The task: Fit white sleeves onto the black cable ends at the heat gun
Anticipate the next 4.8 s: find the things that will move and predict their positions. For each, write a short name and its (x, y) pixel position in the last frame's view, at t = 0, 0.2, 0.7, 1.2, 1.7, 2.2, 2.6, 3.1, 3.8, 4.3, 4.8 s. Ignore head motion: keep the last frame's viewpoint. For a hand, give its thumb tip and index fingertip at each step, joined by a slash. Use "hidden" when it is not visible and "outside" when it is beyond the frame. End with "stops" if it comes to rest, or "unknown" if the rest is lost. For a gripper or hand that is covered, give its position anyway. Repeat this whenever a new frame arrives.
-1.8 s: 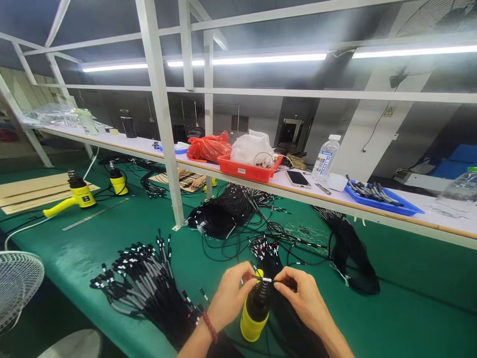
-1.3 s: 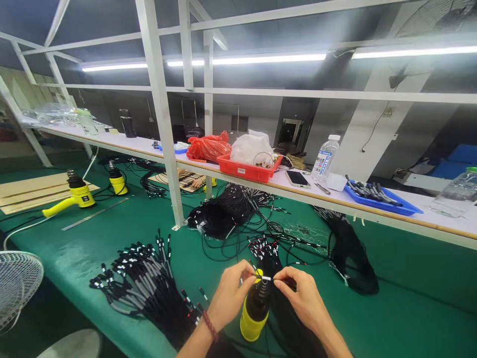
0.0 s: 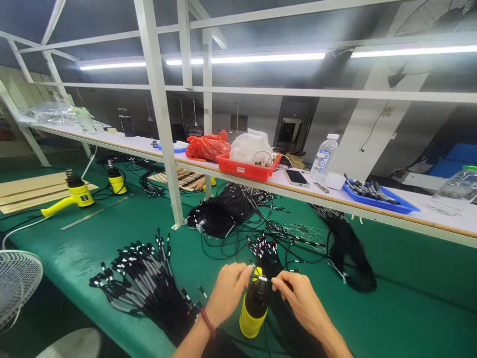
black cable with white sleeve: (263, 279) (264, 276) (265, 279) (274, 262) hidden hidden hidden hidden hidden hidden hidden
black cable with white sleeve: hidden hidden hidden hidden hidden (210, 326) (207, 324) (266, 324) (267, 285) (266, 278) (265, 278)
left hand: (251, 267)/(247, 287) (252, 271)/(252, 278) (251, 269)/(247, 289) (246, 268)/(249, 266) (206, 313)/(217, 305) (205, 311)/(211, 307) (191, 312)/(191, 316) (262, 319)/(258, 327) (253, 278)/(248, 298) (254, 272)/(251, 288) (253, 269)/(251, 287)
right hand: (273, 276)/(275, 295) (274, 277)/(275, 290) (275, 277)/(278, 296) (283, 266)/(284, 273) (294, 295)/(294, 286) (300, 307)/(298, 298) (309, 302)/(306, 291) (270, 323)/(267, 328) (274, 281)/(282, 295) (274, 275)/(278, 286) (275, 278)/(273, 290)

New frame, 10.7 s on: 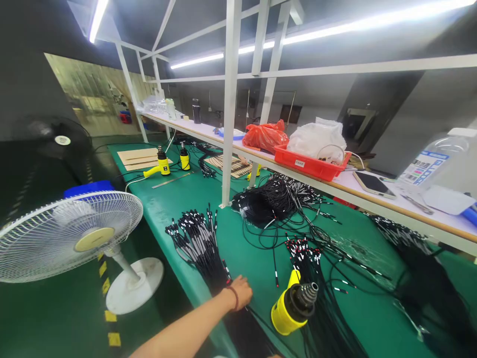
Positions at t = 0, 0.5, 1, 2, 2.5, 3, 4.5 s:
black cable with white sleeve: (252, 310) (257, 309) (335, 328) (321, 285) (320, 282) stops
left hand: (246, 304)/(245, 304) (251, 308)/(249, 310) (331, 321)/(319, 332) (309, 274)/(300, 287) (309, 274)/(302, 283) (308, 275)/(304, 278) (307, 267)/(302, 282)

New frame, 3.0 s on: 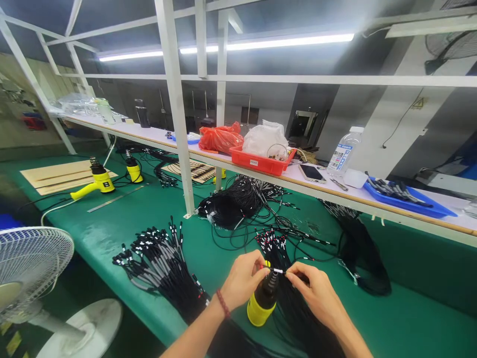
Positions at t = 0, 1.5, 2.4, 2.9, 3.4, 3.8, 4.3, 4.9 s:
black cable with white sleeve: hidden hidden hidden hidden hidden (221, 312) (226, 302) (279, 283)
left hand: (267, 267)/(264, 272) (265, 260)/(262, 276) (267, 263)/(262, 279) (241, 275)/(246, 271) unknown
right hand: (288, 271)/(288, 284) (287, 272)/(287, 287) (289, 274)/(291, 290) (305, 268)/(308, 264) (307, 295)/(304, 288) (311, 296)/(306, 288) (306, 311)/(296, 293) (291, 282)/(296, 300)

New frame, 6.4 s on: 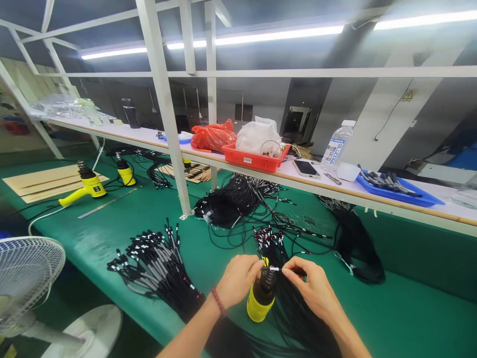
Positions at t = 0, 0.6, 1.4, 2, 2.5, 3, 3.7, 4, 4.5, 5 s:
black cable with white sleeve: hidden hidden hidden hidden (218, 311) (222, 314) (222, 315) (261, 314) (280, 286) (277, 271)
left hand: (262, 259)/(259, 280) (262, 259)/(258, 275) (261, 259)/(258, 273) (258, 256)/(251, 278) (239, 268)/(243, 264) (214, 315)/(222, 312) (220, 311)/(215, 318) (259, 305)/(252, 317) (270, 281)/(262, 295) (265, 262)/(259, 279)
right hand: (285, 267)/(285, 278) (286, 267)/(284, 279) (284, 268)/(285, 281) (282, 268)/(285, 286) (304, 260)/(308, 250) (307, 292)/(305, 283) (319, 293)/(314, 279) (303, 311)/(292, 292) (289, 281)/(298, 301) (284, 268)/(292, 283)

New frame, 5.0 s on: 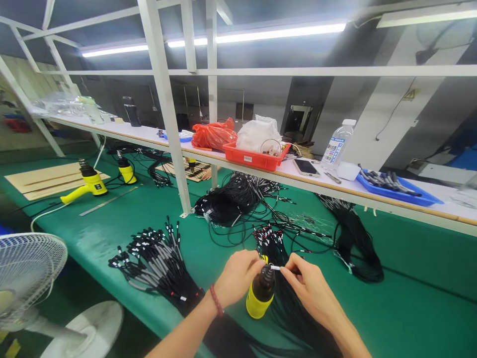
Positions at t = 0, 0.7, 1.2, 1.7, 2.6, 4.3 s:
left hand: (264, 259)/(258, 275) (262, 261)/(260, 268) (262, 257)/(260, 274) (263, 255)/(260, 272) (262, 257)/(258, 268) (231, 314)/(227, 316)
right hand: (283, 265)/(290, 280) (281, 263)/(286, 274) (284, 266)/(285, 276) (285, 265)/(283, 275) (283, 265)/(286, 280) (308, 282)/(305, 275)

